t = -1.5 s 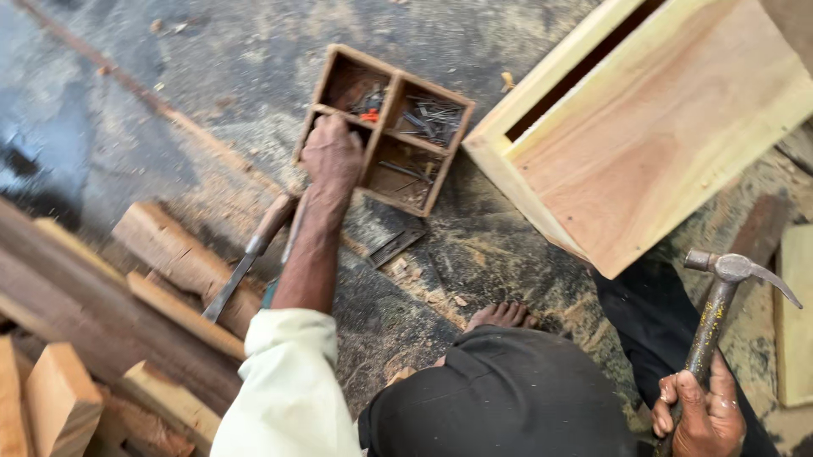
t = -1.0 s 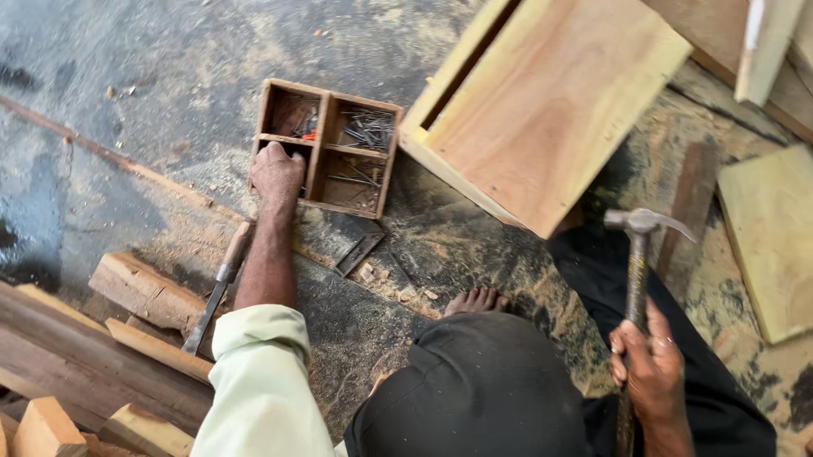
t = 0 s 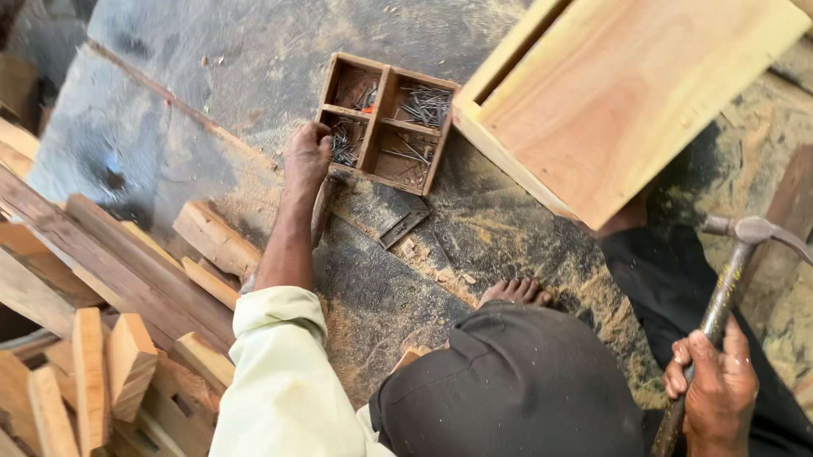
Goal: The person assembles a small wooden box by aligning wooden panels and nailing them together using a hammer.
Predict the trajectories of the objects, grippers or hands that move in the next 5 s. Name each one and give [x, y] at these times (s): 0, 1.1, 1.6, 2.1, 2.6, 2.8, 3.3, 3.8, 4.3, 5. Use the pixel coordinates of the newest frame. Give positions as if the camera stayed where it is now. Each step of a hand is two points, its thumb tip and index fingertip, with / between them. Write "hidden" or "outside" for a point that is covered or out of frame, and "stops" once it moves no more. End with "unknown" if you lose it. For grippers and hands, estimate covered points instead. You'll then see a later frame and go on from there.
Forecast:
claw hammer: [719, 308] outside outside [784, 196] outside [768, 181] outside outside [762, 183] [757, 203]
wooden box with slot: [616, 95] [616, 95] [616, 95] [616, 95] [616, 95] [616, 95] [642, 102] [617, 77] [648, 67] [647, 95]
left hand: [329, 138]/[327, 134] [500, 108]/[498, 100] [704, 129]/[712, 123] [708, 131]/[712, 125] [700, 129]/[700, 125] [697, 129]/[699, 125] [671, 125]/[716, 92] [644, 124]/[679, 92] [680, 114]/[731, 75] [696, 121]/[738, 79]
right hand: [694, 335]/[712, 303] [784, 344]/outside [780, 322]/outside [750, 259]/[808, 212] [765, 263]/outside [734, 254]/[784, 210] [780, 283]/outside [747, 285]/[794, 242] [744, 254]/[792, 205] [740, 269]/[792, 223]

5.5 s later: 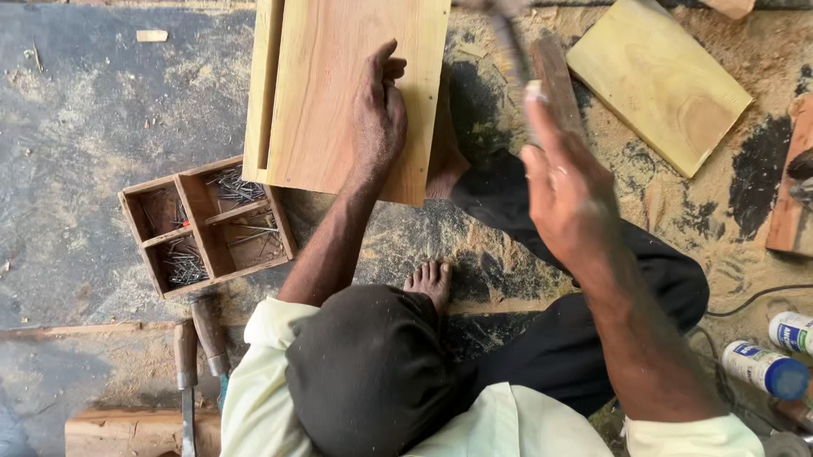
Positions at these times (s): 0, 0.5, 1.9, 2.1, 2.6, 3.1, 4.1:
claw hammer: [518, 61] [474, 124] [791, 384] [712, 258] outside [556, 72] [577, 196]
wooden box with slot: [347, 89] [352, 91] [347, 100] [347, 100] [355, 68] [371, 45] [370, 58]
left hand: [385, 98]/[390, 53] [387, 101]/[389, 56] [200, 247]/[192, 237] [327, 203]/[290, 181] [371, 190]/[304, 175] [313, 111]/[276, 92] [166, 257]/[169, 248]
right hand: [514, 175]/[520, 130] [491, 178]/[499, 137] [720, 239]/[730, 234] [678, 200]/[689, 188] [521, 31]/[525, 11] [504, 56]/[501, 48] [558, 225]/[556, 214]

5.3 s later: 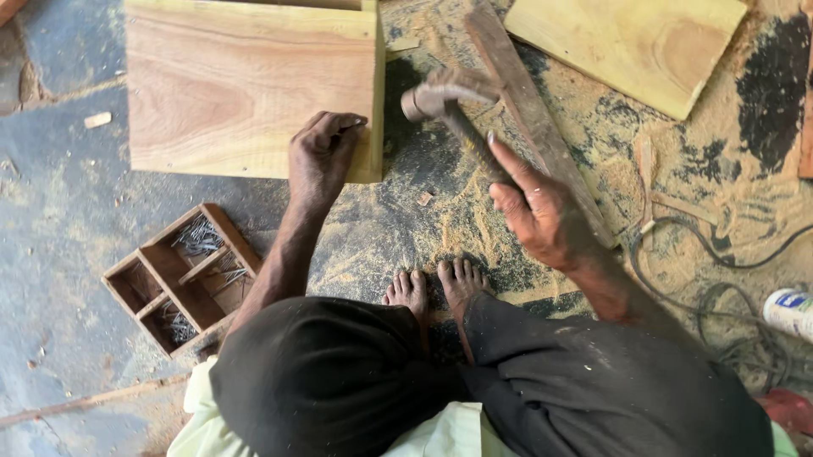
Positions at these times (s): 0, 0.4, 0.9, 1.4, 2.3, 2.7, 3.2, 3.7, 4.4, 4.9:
claw hammer: [470, 137] [437, 139] [426, 134] [405, 124] [421, 93] [425, 81] [406, 126] [447, 89] [456, 79] [428, 134]
wooden box with slot: [254, 86] [254, 86] [254, 86] [254, 86] [271, 74] [258, 78] [276, 74] [296, 82] [289, 92] [292, 89]
left hand: [359, 130]/[360, 126] [372, 130]/[372, 124] [375, 133]/[373, 124] [371, 128]/[370, 124] [390, 165]/[336, 77] [380, 173]/[331, 93] [380, 183]/[342, 101] [359, 175]/[319, 100] [356, 180]/[314, 106] [352, 182]/[310, 112]
right hand: [500, 195]/[496, 147] [470, 195]/[456, 148] [458, 192]/[441, 154] [453, 182]/[433, 141] [463, 173]/[454, 126] [455, 171]/[440, 132] [449, 172]/[430, 124] [478, 169]/[465, 133] [486, 167]/[474, 129] [471, 181]/[456, 136]

